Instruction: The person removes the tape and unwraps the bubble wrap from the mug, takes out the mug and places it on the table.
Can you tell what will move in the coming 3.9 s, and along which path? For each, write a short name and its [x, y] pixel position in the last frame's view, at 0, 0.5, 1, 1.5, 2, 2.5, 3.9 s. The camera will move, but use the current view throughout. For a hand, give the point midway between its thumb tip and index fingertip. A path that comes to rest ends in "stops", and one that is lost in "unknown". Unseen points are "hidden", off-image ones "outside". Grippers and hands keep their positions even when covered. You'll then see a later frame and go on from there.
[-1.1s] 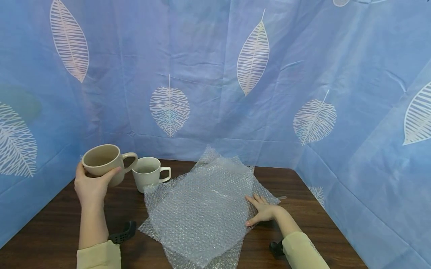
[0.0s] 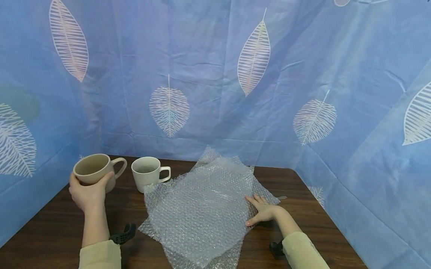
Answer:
beige ceramic mug: [96, 173] [97, 178] [98, 182] [100, 183] [104, 184] stops
left hand: [99, 169] [99, 174] [101, 179] [102, 180] [105, 180] [105, 180] [104, 170]

